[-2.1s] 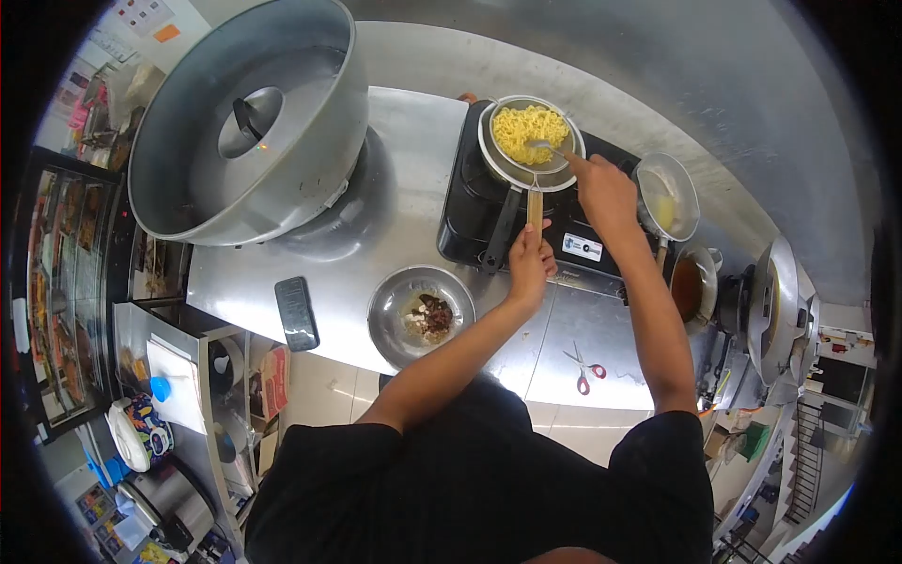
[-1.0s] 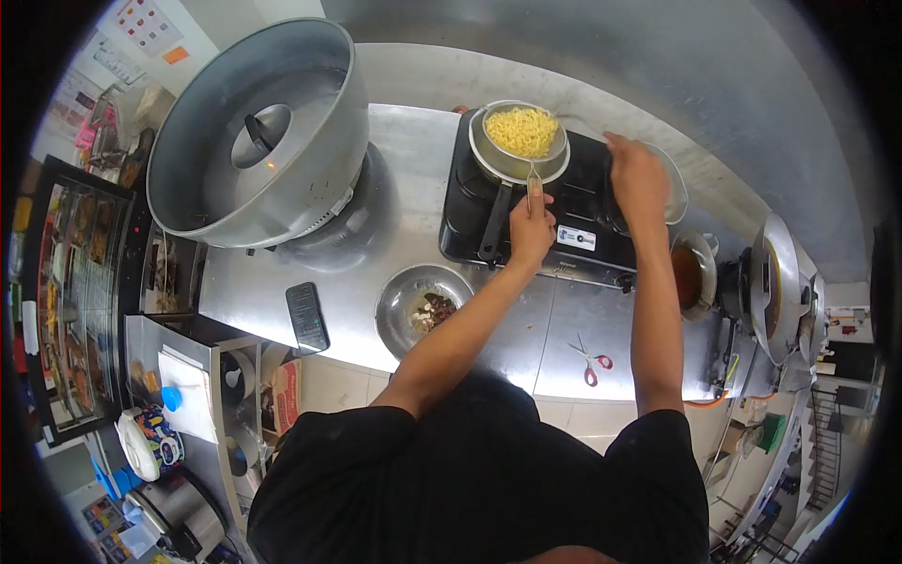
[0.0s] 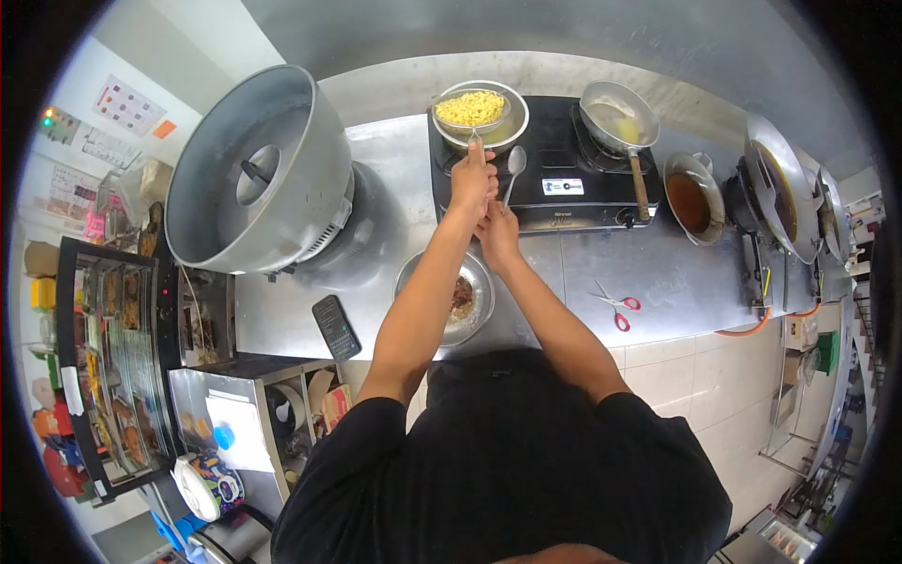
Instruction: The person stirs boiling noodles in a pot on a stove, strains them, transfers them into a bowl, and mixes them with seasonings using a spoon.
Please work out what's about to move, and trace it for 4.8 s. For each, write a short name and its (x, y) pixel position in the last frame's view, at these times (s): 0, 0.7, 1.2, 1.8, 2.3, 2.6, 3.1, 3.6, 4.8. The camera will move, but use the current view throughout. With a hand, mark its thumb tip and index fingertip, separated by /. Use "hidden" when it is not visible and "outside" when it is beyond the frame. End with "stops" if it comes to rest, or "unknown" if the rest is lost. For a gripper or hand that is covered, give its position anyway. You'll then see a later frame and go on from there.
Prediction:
mesh strainer with wooden handle: (471, 111) (475, 89) (473, 100) (400, 250) (433, 291) (437, 262) (486, 122) (489, 118) (479, 122)
metal spoon: (512, 179) (521, 154) (562, 199) (593, 259) (599, 252) (609, 253) (599, 242) (555, 262) (507, 269)
yellow cooked noodles: (469, 109) (472, 90) (470, 97) (401, 237) (457, 306) stops
left hand: (475, 141)/(493, 158) (461, 127)/(477, 148) (460, 147)/(470, 166) (407, 338)/(410, 342) (403, 365)/(398, 345) (414, 340)/(407, 324) (471, 147)/(472, 157) (466, 155)/(447, 148) (395, 253)/(380, 244)
right hand: (496, 193)/(481, 199) (487, 178)/(498, 185) (534, 226)/(540, 239) (574, 282)/(569, 294) (578, 276)/(568, 282) (594, 278)/(577, 284) (591, 275)/(573, 284) (554, 290)/(546, 287) (524, 288)/(519, 283)

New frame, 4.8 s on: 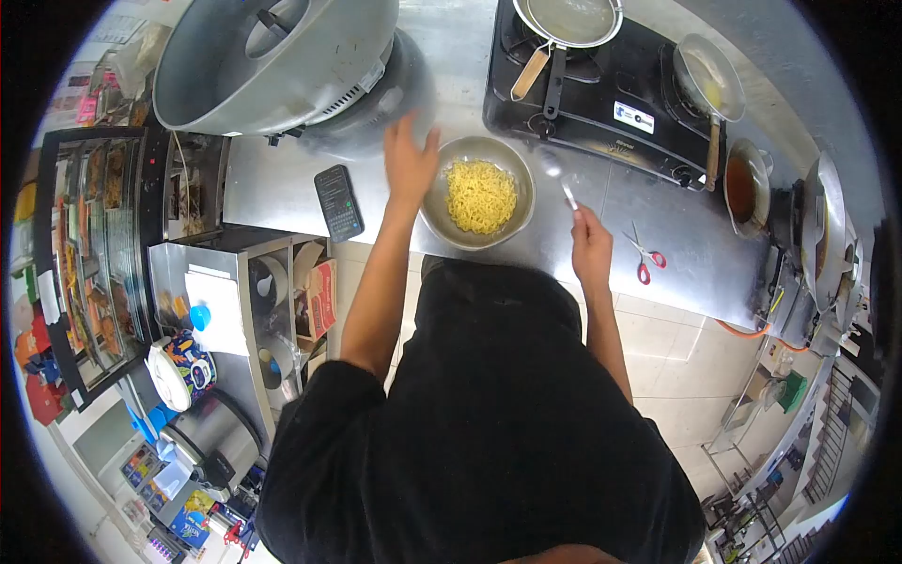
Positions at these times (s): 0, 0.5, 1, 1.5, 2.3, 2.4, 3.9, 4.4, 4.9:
metal spoon: (562, 183) (527, 180) (494, 177) (506, 183) (488, 208) (510, 200) (483, 217) (483, 221) (476, 245)
yellow cooked noodles: (481, 196) (481, 196) (476, 177) (480, 187) (471, 186) (482, 183) (459, 202) (465, 211) (464, 220)
steel mixing bowl: (478, 193) (479, 194) (475, 193) (477, 194) (478, 201) (478, 200) (471, 210) stops
left hand: (435, 130)/(417, 116) (422, 183)/(424, 189) (422, 185)/(424, 191) (424, 185)/(425, 191) (423, 186)/(425, 191) (422, 186)/(425, 191) (423, 174)/(423, 177) stops
right hand: (577, 211)/(570, 203) (543, 186)/(545, 188) (508, 184)/(513, 188) (524, 194)/(528, 198) (504, 215)/(509, 231) (518, 205)/(523, 221) (495, 217)/(503, 235) (499, 210)/(509, 213) (486, 241)/(496, 259)

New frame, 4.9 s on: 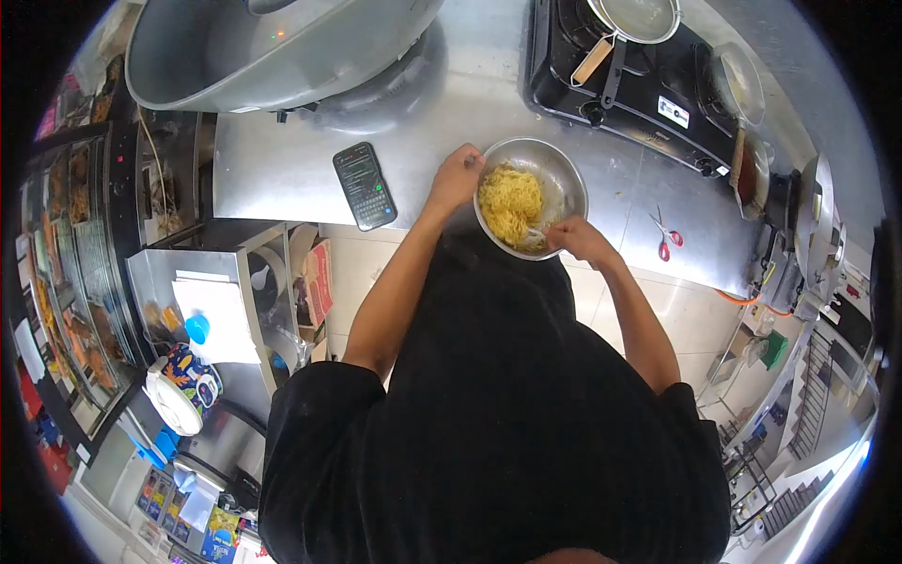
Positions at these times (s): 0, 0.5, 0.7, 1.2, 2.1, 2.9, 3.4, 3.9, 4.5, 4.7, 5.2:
metal spoon: (536, 233) (546, 223) (544, 209) (575, 174) (552, 222) (541, 221) (585, 215) (578, 184) (560, 239) (538, 228) (580, 208)
yellow cooked noodles: (510, 203) (517, 188) (518, 189) (519, 186) (517, 189) (512, 196) (536, 191) (528, 195) (521, 206) (514, 199) (521, 204)
right hand: (548, 230)/(556, 247) (553, 219)/(564, 227) (556, 208)/(563, 212) (589, 173)/(596, 177) (557, 218)/(563, 232) (550, 221)/(558, 235) (597, 221)/(602, 241) (591, 182)/(596, 187) (572, 234)/(573, 238) (552, 230)/(557, 248) (581, 199)/(590, 206)

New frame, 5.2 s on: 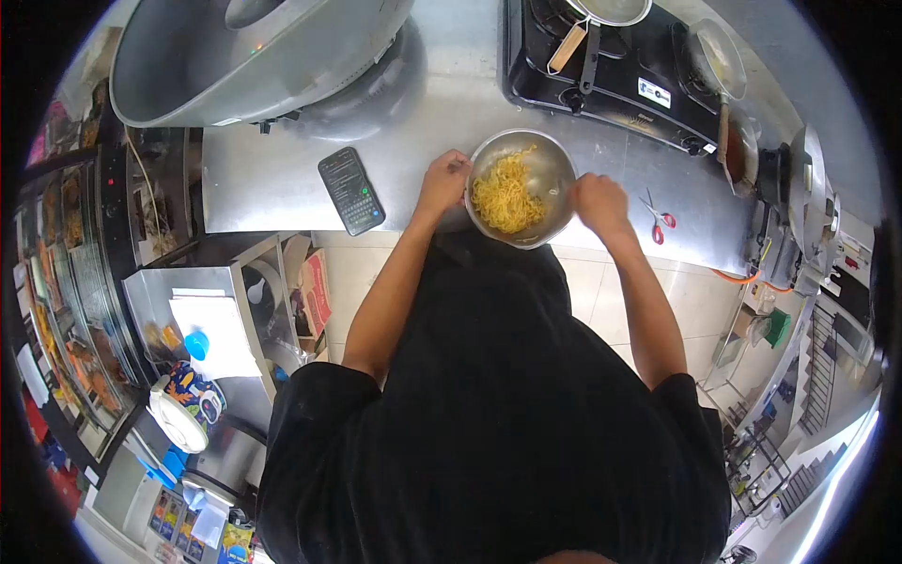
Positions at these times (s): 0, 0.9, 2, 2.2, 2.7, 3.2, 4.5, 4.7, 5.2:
metal spoon: (567, 195) (548, 211) (565, 202) (571, 185) (571, 199) (537, 208) (533, 217) (545, 214) (536, 211)
right hand: (567, 186)/(576, 193) (560, 217)/(560, 233) (601, 218)/(610, 224) (585, 190)/(597, 201) (585, 194)/(587, 190) (553, 210)/(553, 216) (543, 216)/(543, 222) (557, 213)/(557, 223) (546, 208)/(553, 214)

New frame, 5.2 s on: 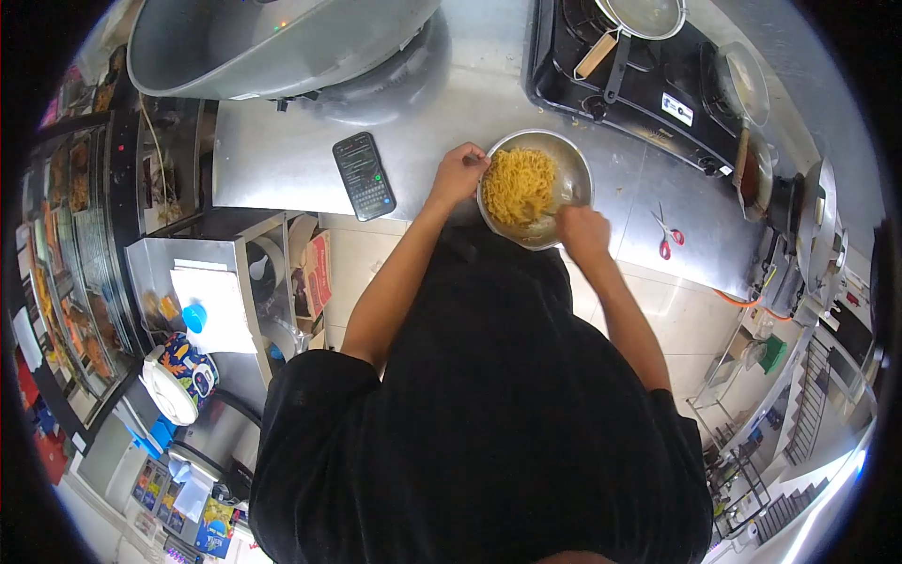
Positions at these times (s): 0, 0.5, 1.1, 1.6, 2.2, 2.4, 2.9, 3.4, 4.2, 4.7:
metal spoon: (548, 214) (580, 206) (567, 210) (565, 205) (592, 215) (559, 211) (562, 209) (582, 177) (554, 202) (562, 208)
yellow cooked noodles: (519, 185) (527, 191) (528, 187) (528, 188) (525, 186) (527, 186) (523, 179) (521, 176) (524, 188) (527, 165)
steel mixing bowl: (534, 188) (537, 188) (539, 188) (538, 189) (539, 189) (539, 189) (539, 187) (538, 186) (544, 181) (541, 167)
right hand: (559, 212)/(565, 219) (592, 209)/(597, 216) (576, 217)/(569, 229) (573, 208)/(575, 213) (606, 224)/(612, 232) (572, 216)/(575, 224) (574, 214)/(570, 225) (588, 181)/(591, 182) (561, 205)/(560, 211) (578, 214)/(584, 221)

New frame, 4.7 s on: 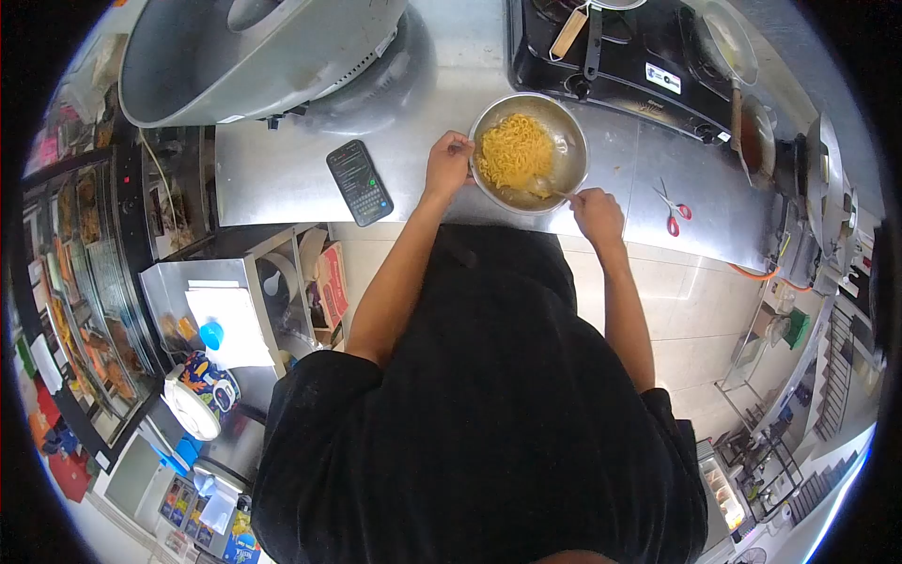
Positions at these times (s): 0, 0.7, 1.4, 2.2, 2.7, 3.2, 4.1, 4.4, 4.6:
metal spoon: (557, 192) (559, 160) (552, 167) (590, 174) (549, 160) (582, 178) (532, 176) (576, 172) (568, 131)
right hand: (573, 195)/(581, 203) (571, 171)/(566, 184) (563, 172)/(567, 177) (600, 182)/(610, 189) (561, 166)/(557, 180) (601, 183)/(614, 189) (546, 183)/(542, 188) (593, 177)/(601, 183) (588, 136)/(592, 139)

